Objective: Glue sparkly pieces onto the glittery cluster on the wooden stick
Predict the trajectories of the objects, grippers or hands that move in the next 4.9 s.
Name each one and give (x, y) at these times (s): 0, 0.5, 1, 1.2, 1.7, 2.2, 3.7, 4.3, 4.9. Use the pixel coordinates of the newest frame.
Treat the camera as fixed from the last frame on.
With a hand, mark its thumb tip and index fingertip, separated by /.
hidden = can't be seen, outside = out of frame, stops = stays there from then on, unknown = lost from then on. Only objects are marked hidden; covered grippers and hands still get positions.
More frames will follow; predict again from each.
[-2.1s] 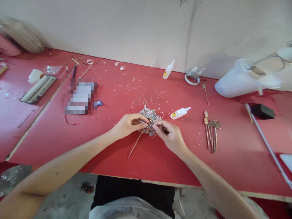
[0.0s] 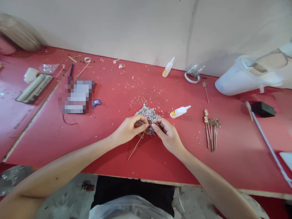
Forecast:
thin stick with glittery ornament head: (139, 141) (137, 142) (137, 143) (137, 143) (137, 143) (137, 143) (141, 145) (143, 141) (146, 140)
left hand: (149, 125)/(147, 126) (148, 126)/(147, 127) (147, 127)/(146, 127) (147, 127)/(146, 127) (147, 127)/(146, 127) (147, 127)/(148, 127) (150, 127)/(149, 127) (152, 124)/(150, 123) (151, 122)/(151, 121)
right hand: (153, 125)/(155, 127) (152, 127)/(155, 131) (151, 129)/(154, 132) (151, 129)/(154, 132) (151, 129)/(153, 132) (151, 129)/(153, 132) (152, 128)/(153, 130) (154, 124)/(151, 118) (153, 123)/(149, 117)

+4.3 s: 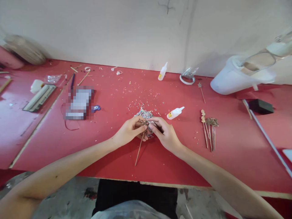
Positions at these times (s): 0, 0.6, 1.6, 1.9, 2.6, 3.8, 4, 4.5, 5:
thin stick with glittery ornament head: (141, 143) (144, 142) (141, 143) (140, 143) (138, 142) (136, 141) stops

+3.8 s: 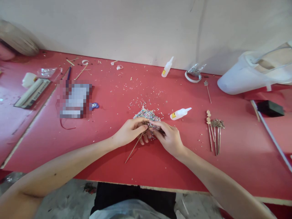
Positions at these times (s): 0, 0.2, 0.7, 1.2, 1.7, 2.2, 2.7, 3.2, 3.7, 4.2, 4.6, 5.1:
thin stick with glittery ornament head: (137, 142) (137, 142) (136, 142) (136, 141) (135, 140) (134, 138) (135, 142) (134, 142) (134, 142) (133, 142) (134, 142) (133, 132)
left hand: (150, 125)/(154, 124) (150, 125)/(154, 125) (149, 124)/(153, 124) (151, 126)/(152, 125) (149, 125)/(149, 127) (145, 121)/(143, 125) (147, 124)/(146, 128) (148, 129)/(147, 123) (148, 129)/(147, 123) (148, 130)/(147, 125) (147, 130)/(147, 125) (139, 115)/(132, 115)
right hand: (153, 129)/(150, 123) (154, 129)/(149, 122) (153, 129)/(150, 121) (155, 128)/(155, 125) (155, 130)/(152, 127) (160, 128)/(159, 124) (153, 127)/(152, 125) (152, 128)/(151, 126) (152, 127)/(152, 126) (152, 127)/(152, 126) (152, 127)/(152, 126) (157, 125)/(156, 126)

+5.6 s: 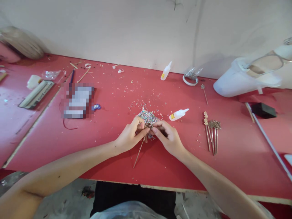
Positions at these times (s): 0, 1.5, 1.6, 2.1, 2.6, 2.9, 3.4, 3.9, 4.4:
thin stick with glittery ornament head: (141, 147) (148, 144) (148, 143) (148, 143) (147, 142) (143, 145) (137, 134) stops
left hand: (149, 129)/(141, 129) (149, 141)/(155, 122) (149, 139)/(154, 118) (152, 140)/(156, 123) (145, 123)/(150, 118) (149, 130)/(152, 121) (140, 118)/(139, 113) (140, 120)/(140, 115) (141, 120)/(141, 116)
right hand: (153, 129)/(153, 128) (160, 128)/(162, 132) (161, 127)/(162, 131) (161, 127)/(162, 131) (159, 126)/(161, 129) (155, 128)/(157, 131) (171, 121)/(160, 121) (164, 122)/(162, 122) (164, 122)/(161, 123)

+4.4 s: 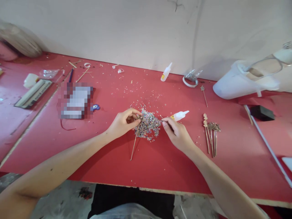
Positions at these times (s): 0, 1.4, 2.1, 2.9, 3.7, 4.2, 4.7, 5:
right hand: (163, 124)/(161, 125) (157, 128)/(156, 129) (158, 128)/(156, 129) (154, 131)/(151, 131) (153, 133)/(150, 132) (150, 135)/(146, 135) stops

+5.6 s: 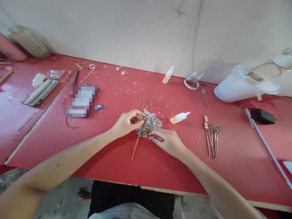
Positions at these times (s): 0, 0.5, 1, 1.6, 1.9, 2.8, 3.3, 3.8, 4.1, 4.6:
left hand: (143, 122)/(145, 118) (143, 122)/(144, 118) (143, 123)/(144, 118) (144, 124)/(146, 119) (146, 126)/(149, 124) (150, 130)/(150, 131) (143, 117)/(142, 119) (143, 118)/(143, 121) (144, 119)/(143, 121) (148, 125)/(147, 126)
right hand: (151, 137)/(149, 137) (152, 134)/(151, 134) (153, 135)/(152, 135) (153, 134)/(152, 133) (156, 129)/(156, 131) (161, 130)/(156, 131) (159, 128)/(160, 121) (160, 125)/(156, 120) (160, 125)/(158, 124) (156, 128)/(155, 127)

